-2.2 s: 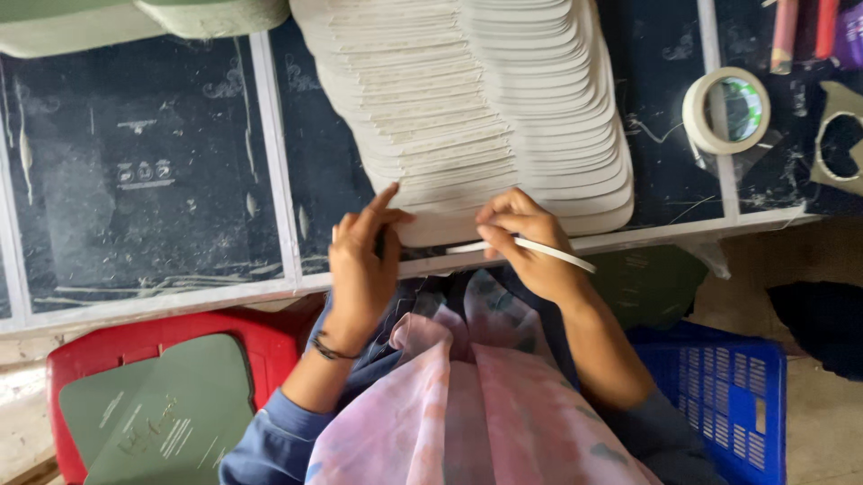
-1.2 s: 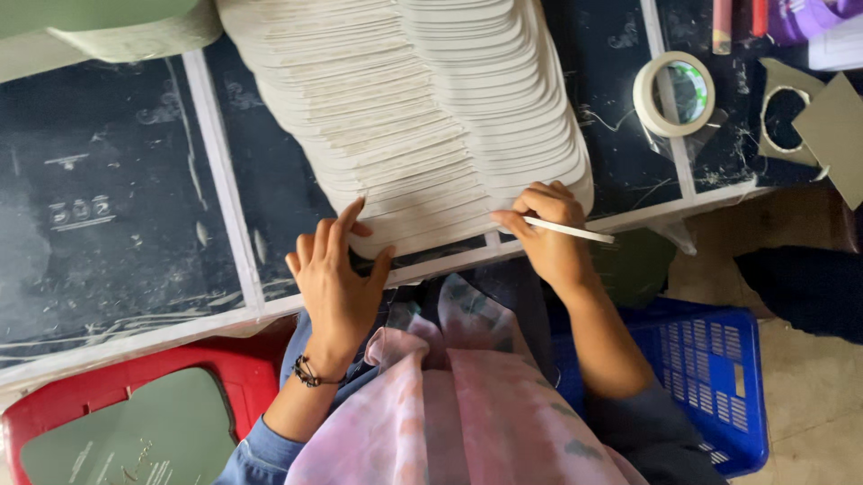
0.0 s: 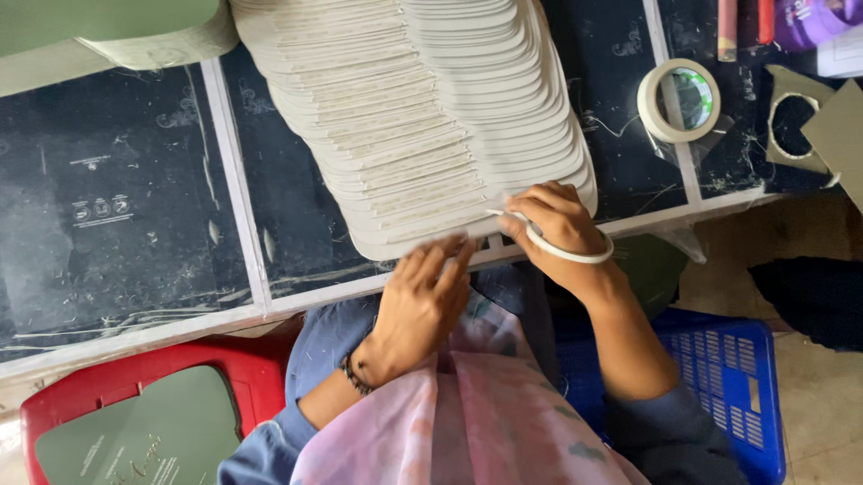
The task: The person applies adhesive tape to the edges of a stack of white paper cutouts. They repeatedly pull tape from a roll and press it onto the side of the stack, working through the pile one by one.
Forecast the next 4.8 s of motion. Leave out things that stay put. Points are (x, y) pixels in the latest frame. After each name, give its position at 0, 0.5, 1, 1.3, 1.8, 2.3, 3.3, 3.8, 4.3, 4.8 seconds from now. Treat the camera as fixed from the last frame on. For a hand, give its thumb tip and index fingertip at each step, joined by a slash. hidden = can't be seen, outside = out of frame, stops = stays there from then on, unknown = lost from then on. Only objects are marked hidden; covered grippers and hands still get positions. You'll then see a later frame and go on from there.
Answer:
thin white tape roll: (569, 242) (561, 280) (612, 253) (521, 247) (493, 250) (512, 256) (564, 262) (571, 255) (564, 295) (497, 250)
left hand: (466, 273)/(476, 244) (471, 247)/(481, 213) (466, 251)/(478, 215) (360, 251)/(360, 208) (387, 258)/(359, 199) (395, 261)/(365, 197) (447, 289)/(481, 260) (469, 270)/(476, 230) (467, 249)/(480, 215) (364, 255)/(351, 201)
right hand: (501, 216)/(509, 212) (527, 228)/(533, 252) (556, 197)/(558, 222) (455, 231)/(462, 258) (421, 232)/(437, 260) (447, 235)/(470, 246) (525, 215)/(521, 225) (511, 206)/(509, 209) (541, 242)/(536, 256) (427, 236)/(438, 257)

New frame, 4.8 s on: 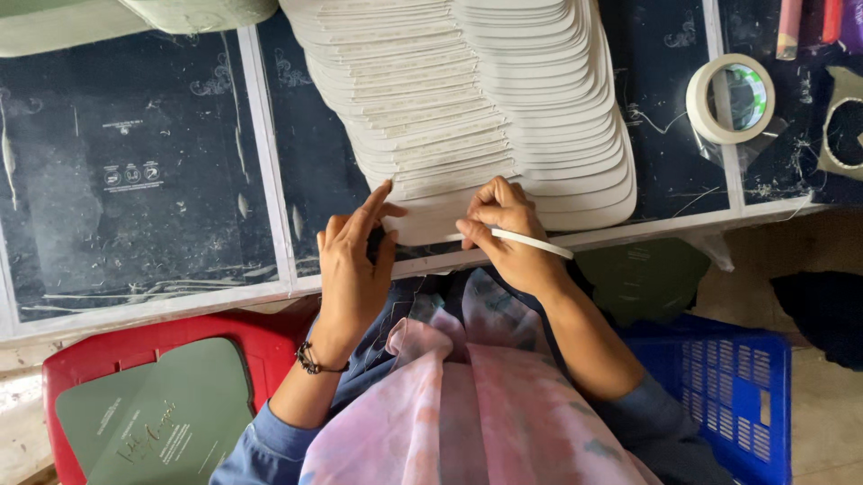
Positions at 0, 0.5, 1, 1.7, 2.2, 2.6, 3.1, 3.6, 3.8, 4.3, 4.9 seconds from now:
thin white tape roll: (531, 242) (542, 248) (602, 231) (596, 248) (614, 257) (639, 256) (524, 245) (611, 225) (604, 233) (607, 256) (610, 257)
left hand: (395, 239)/(386, 182) (424, 249)/(390, 180) (465, 252)/(479, 219) (489, 278)/(518, 253) (511, 259)/(522, 206) (508, 273)/(515, 211) (411, 245)/(395, 184) (426, 250)/(404, 187) (437, 246)/(452, 222) (485, 276)/(514, 245) (510, 262)/(511, 212)
right hand: (459, 224)/(469, 246) (475, 222)/(498, 239) (516, 214)/(552, 223) (561, 192)/(547, 200) (560, 199)/(568, 202) (574, 205)/(571, 229) (451, 222)/(465, 249) (532, 208)/(558, 221) (520, 212)/(555, 224) (563, 208)/(559, 220) (555, 202)/(549, 192)

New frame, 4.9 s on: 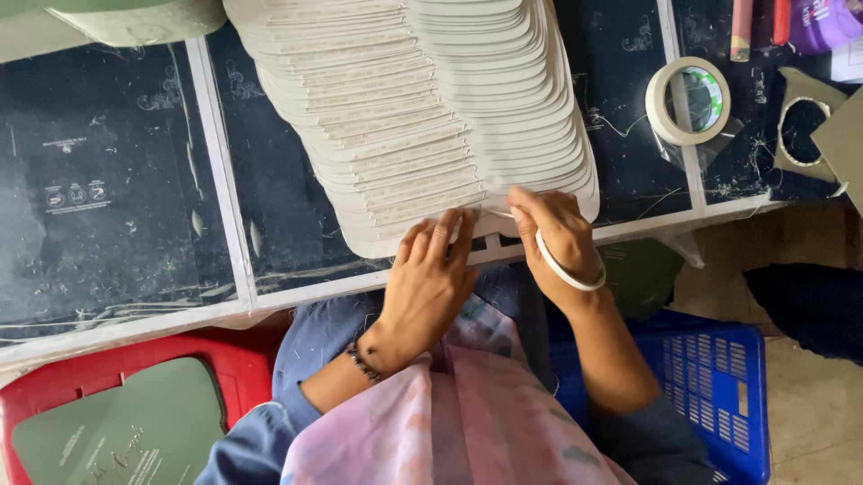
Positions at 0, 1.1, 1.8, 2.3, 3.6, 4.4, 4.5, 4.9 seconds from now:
thin white tape roll: (570, 261) (487, 257) (565, 232) (567, 261) (592, 261) (498, 267) (540, 240) (566, 237)
left hand: (475, 269)/(471, 219) (382, 254)/(354, 196) (402, 256)/(411, 228) (444, 285)/(471, 254) (464, 260)/(473, 219) (388, 258)/(357, 192) (389, 258)/(360, 196) (413, 265)/(424, 245)
right hand: (515, 207)/(508, 197) (411, 233)/(432, 259) (481, 219)/(519, 229) (522, 218)/(517, 226) (534, 212)/(531, 230) (431, 237)/(455, 249) (471, 222)/(492, 234) (481, 220)/(518, 232)

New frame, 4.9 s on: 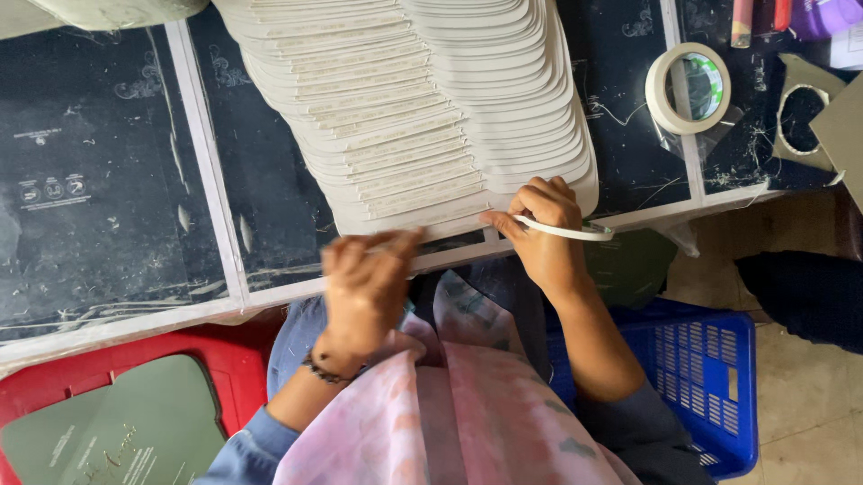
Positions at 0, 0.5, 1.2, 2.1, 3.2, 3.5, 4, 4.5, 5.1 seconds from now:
thin white tape roll: (566, 229) (559, 260) (555, 254) (571, 252) (486, 249) (492, 262) (564, 231) (572, 257) (563, 241)
left hand: (411, 259)/(422, 239) (444, 284)/(469, 252) (453, 285)/(473, 252) (477, 269)/(476, 207) (364, 246)/(340, 192) (382, 253)/(342, 188) (402, 251)/(412, 235) (459, 285)/(480, 258) (462, 276)/(476, 249)
right hand: (479, 212)/(517, 224) (519, 208)/(511, 223) (513, 193)/(504, 208) (517, 195)/(520, 166) (408, 227)/(424, 255) (423, 231)/(453, 246) (477, 215)/(514, 224) (523, 208)/(520, 218) (497, 217)/(506, 207)

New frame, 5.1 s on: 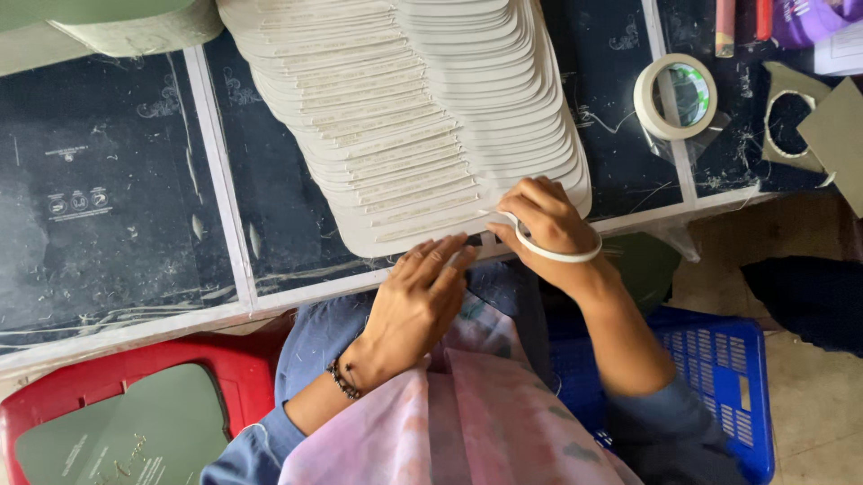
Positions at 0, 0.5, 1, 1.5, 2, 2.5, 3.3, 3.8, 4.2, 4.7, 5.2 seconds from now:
thin white tape roll: (558, 242) (553, 269) (500, 255) (475, 260) (561, 224) (564, 249) (552, 246) (568, 260) (581, 281) (480, 245) (477, 258)
left hand: (461, 277)/(474, 251) (466, 248)/(477, 213) (354, 249)/(364, 207) (382, 257)/(361, 197) (388, 253)/(395, 231) (461, 292)/(480, 257) (450, 289)/(477, 260) (474, 273)/(479, 214) (470, 246)/(475, 213) (349, 252)/(340, 202) (380, 261)/(343, 193)
right hand: (494, 221)/(502, 211) (513, 216)/(522, 231) (425, 239)/(435, 260) (407, 236)/(431, 248) (478, 218)/(514, 226) (485, 233)/(519, 224) (508, 199)/(503, 207) (518, 207)/(524, 169) (565, 218)/(546, 253) (409, 230)/(420, 254) (411, 233)/(432, 246)

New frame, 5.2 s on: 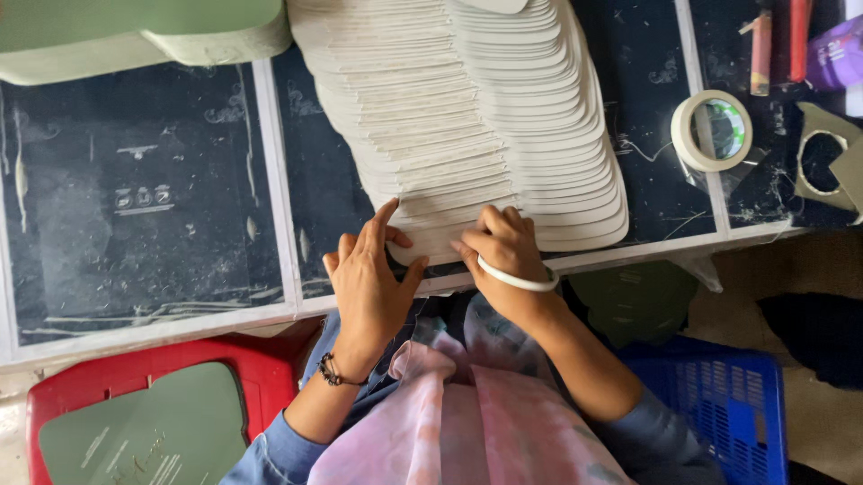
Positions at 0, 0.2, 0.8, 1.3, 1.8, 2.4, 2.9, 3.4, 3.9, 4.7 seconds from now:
thin white tape roll: (518, 273) (582, 254) (596, 260) (593, 280) (599, 282) (620, 278) (520, 263) (590, 249) (598, 257) (588, 261)
left hand: (423, 271)/(395, 203) (423, 271)/(399, 204) (501, 283)/(522, 250) (497, 305)/(519, 273) (506, 284)/(506, 237) (501, 278)/(510, 233) (409, 264)/(398, 213) (425, 268)/(408, 207) (498, 276)/(516, 246) (489, 292)/(515, 272)
right hand: (454, 245)/(474, 259) (512, 236)/(533, 251) (514, 240)/(548, 243) (551, 226)/(545, 237) (547, 228)/(540, 225) (562, 230)/(560, 257) (451, 244)/(465, 265) (519, 235)/(541, 247) (516, 236)/(553, 245) (549, 211)/(546, 225)

